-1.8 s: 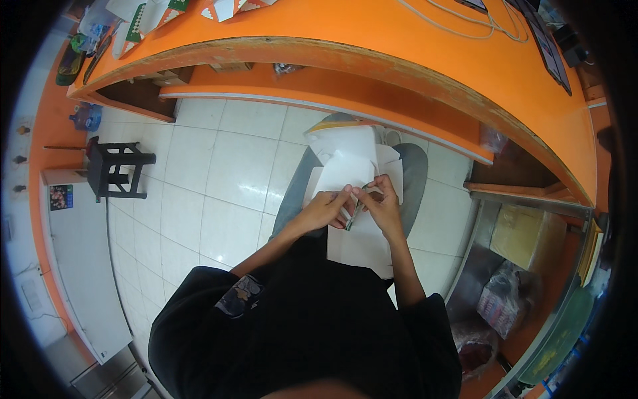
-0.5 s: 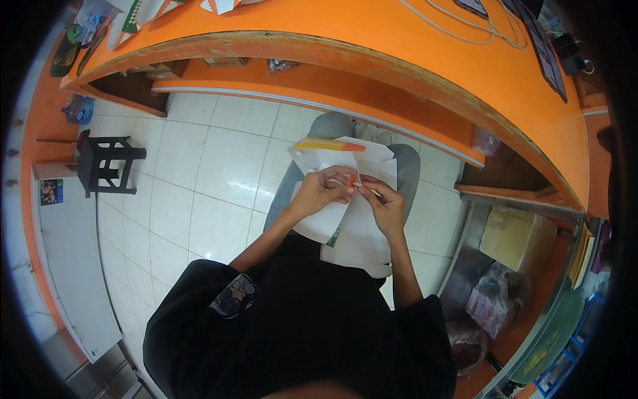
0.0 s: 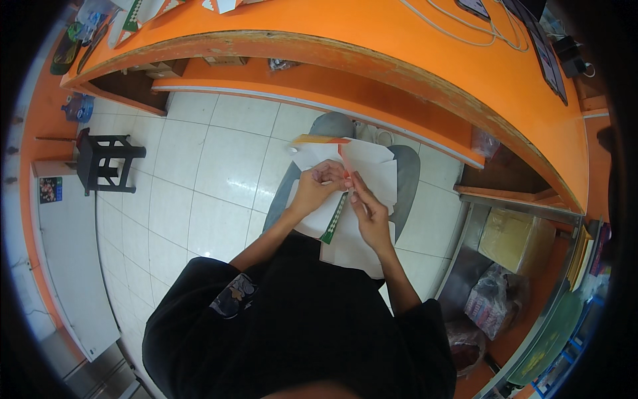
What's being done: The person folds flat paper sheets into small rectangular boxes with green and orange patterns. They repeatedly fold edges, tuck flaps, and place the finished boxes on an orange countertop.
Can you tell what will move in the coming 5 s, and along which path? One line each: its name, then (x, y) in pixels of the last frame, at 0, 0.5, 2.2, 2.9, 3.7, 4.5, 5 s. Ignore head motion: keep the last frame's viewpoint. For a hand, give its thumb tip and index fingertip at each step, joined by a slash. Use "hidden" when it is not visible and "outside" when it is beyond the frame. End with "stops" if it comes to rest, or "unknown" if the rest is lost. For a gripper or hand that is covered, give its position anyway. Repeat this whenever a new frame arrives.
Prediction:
patterned paper food box: (321, 188) (324, 195) (325, 197) (320, 203) (314, 213) (314, 213) (323, 208)
left hand: (348, 185)/(345, 173) (350, 199)/(350, 185) (337, 195)/(348, 185) (348, 188)/(339, 170) (329, 174)/(329, 170) (335, 190)/(336, 181) (338, 199)/(348, 188)
right hand: (348, 197)/(353, 178) (356, 191)/(358, 188) (348, 196)/(354, 185) (345, 200)/(350, 184) (342, 192)/(350, 182) (348, 189)/(347, 187) (351, 190)/(360, 167)

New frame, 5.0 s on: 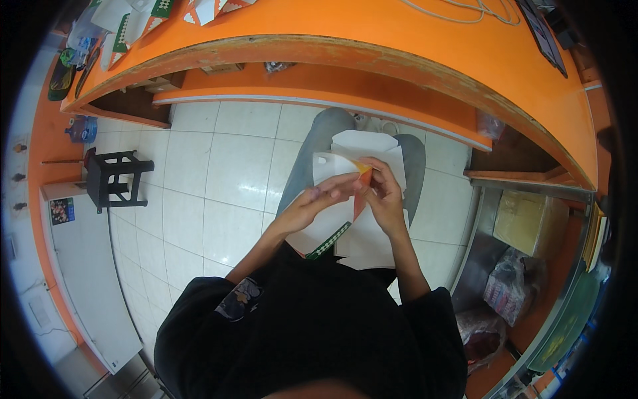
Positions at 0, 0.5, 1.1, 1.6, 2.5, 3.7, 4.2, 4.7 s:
patterned paper food box: (332, 204) (358, 170) (376, 139) (373, 130) (374, 182) outside stops
patterned paper food box: (369, 224) (369, 224) (369, 224) (369, 224) (369, 224) (371, 200) (378, 218) (370, 200)
left hand: (342, 195)/(352, 183) (318, 173)/(318, 164) (326, 174)/(330, 173) (342, 189)/(344, 168) (324, 185)/(330, 163) (347, 143)/(344, 130) (350, 188)/(345, 156) (357, 150)/(353, 136)
right hand: (355, 185)/(363, 160) (397, 165)/(419, 150) (373, 184)/(389, 179) (365, 198)/(381, 162) (425, 206)/(424, 200) (396, 178)/(409, 165) (352, 166)/(354, 158) (380, 139)/(381, 134)

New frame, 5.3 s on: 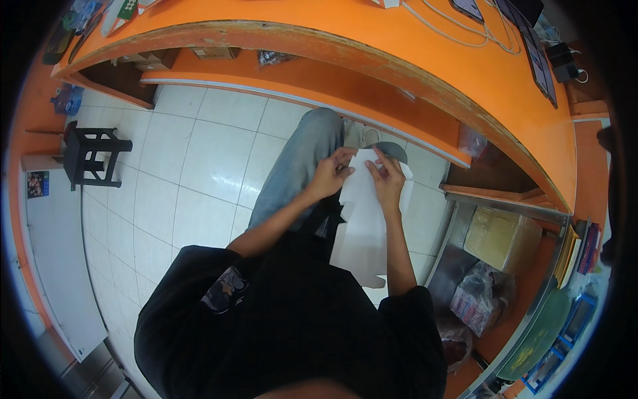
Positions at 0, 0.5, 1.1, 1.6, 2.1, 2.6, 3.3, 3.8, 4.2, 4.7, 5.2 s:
patterned paper food box: (367, 211) (366, 212) (373, 210) (375, 217) (381, 208) (382, 207) (377, 211) (379, 185) (377, 211) (376, 219) (378, 216)
left hand: (354, 170)/(355, 154) (358, 168)/(356, 159) (371, 169)/(371, 166) (377, 182)/(382, 177) (386, 168)/(385, 153) (390, 182)/(395, 160) (378, 178)/(377, 161) (358, 168)/(347, 166) (363, 190)/(365, 185) stops
right hand: (367, 164)/(376, 146) (382, 154)/(389, 157) (382, 173)/(381, 171) (411, 165)/(404, 172) (399, 176)/(406, 169) (394, 186)/(398, 174) (402, 172)/(406, 158) (357, 192)/(367, 181) (369, 194)/(375, 183) (369, 196)/(382, 187) (369, 188)/(372, 185)

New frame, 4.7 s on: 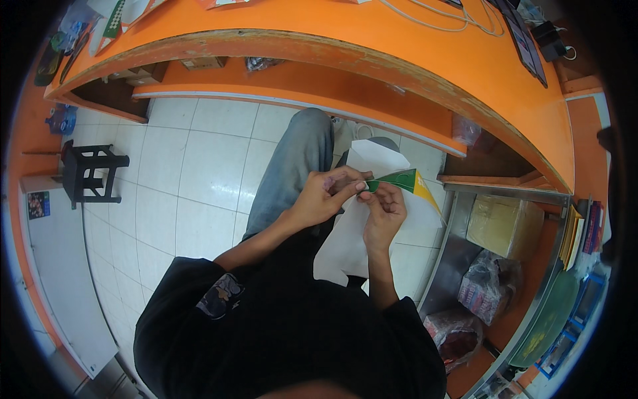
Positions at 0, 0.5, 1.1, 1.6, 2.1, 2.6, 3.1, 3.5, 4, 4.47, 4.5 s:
patterned paper food box: (371, 214) (373, 212) (360, 200) (335, 179) (328, 184) (318, 197) (320, 209) (322, 202) (318, 200) (306, 198) (306, 198)
left hand: (359, 186)/(363, 184) (357, 189)/(362, 181) (334, 159)/(334, 154) (359, 203)/(353, 185) (349, 178)/(350, 176) (347, 194)/(349, 180) (345, 192)/(345, 190) (347, 187)/(342, 175) (332, 165)/(330, 155) (339, 179)/(344, 171) (341, 181)/(345, 173)
right hand: (363, 191)/(375, 181) (362, 184)/(365, 181) (403, 192)/(405, 186) (376, 186)/(377, 182) (367, 188)/(368, 188) (355, 188)/(355, 187) (344, 198)/(350, 186) (349, 197)/(352, 180) (353, 190)/(355, 178) (352, 182)/(355, 176) (352, 181)/(354, 176)

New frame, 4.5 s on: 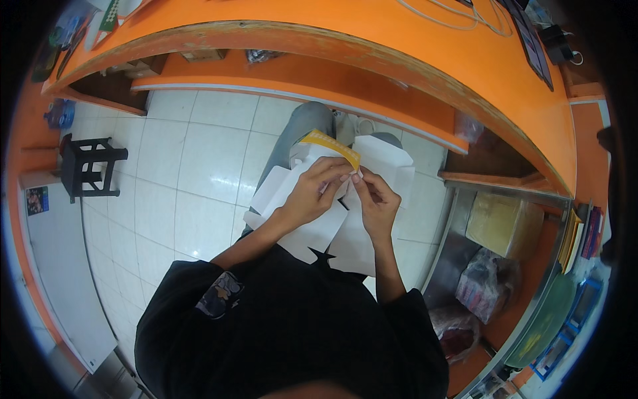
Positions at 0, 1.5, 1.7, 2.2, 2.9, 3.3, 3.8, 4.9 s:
patterned paper food box: (307, 195) (320, 176) (326, 198) (342, 132) (367, 144) (390, 180) (393, 186) (378, 138)
left hand: (343, 178)/(348, 170) (347, 186)/(357, 165) (347, 192)/(361, 161) (311, 155)/(302, 141) (321, 160)/(320, 160) (328, 172)/(329, 167) (332, 172)/(332, 166) (341, 180)/(334, 144)
right hand: (355, 178)/(357, 173) (350, 172)/(374, 154) (353, 174)/(374, 151) (370, 164)/(406, 150) (331, 174)/(332, 171) (340, 172)/(336, 166) (337, 177)/(337, 169) (358, 172)/(359, 165)

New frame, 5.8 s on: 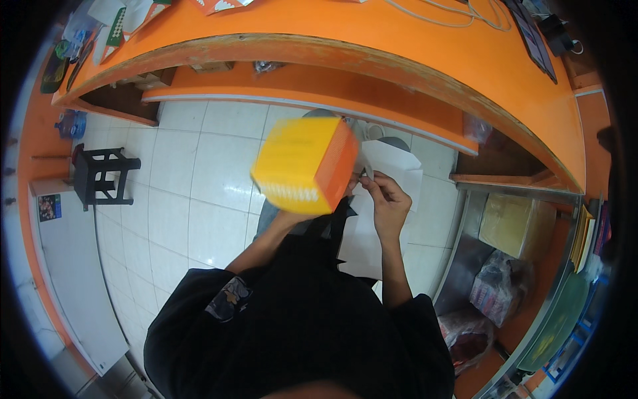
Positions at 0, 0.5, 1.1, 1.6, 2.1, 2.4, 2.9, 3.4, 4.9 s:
patterned paper food box: (314, 165) (311, 142) (344, 129) (382, 125) (374, 121) (368, 124) (377, 123) (496, 181) (415, 5)
left hand: (353, 186)/(351, 183) (350, 180)/(348, 169) (350, 184)/(357, 176) (328, 167)/(325, 155) (337, 168)/(334, 158) (337, 179)/(335, 152) (333, 187)/(340, 167) (316, 179)/(318, 160) (356, 184)/(352, 152)
right hand: (364, 181)/(365, 178) (361, 184)/(359, 176) (349, 187)/(362, 166) (374, 173)/(392, 171) (368, 180)/(386, 174) (366, 188)/(384, 161) (369, 193)/(377, 171) (527, 262)/(528, 245) (370, 153)/(376, 138)

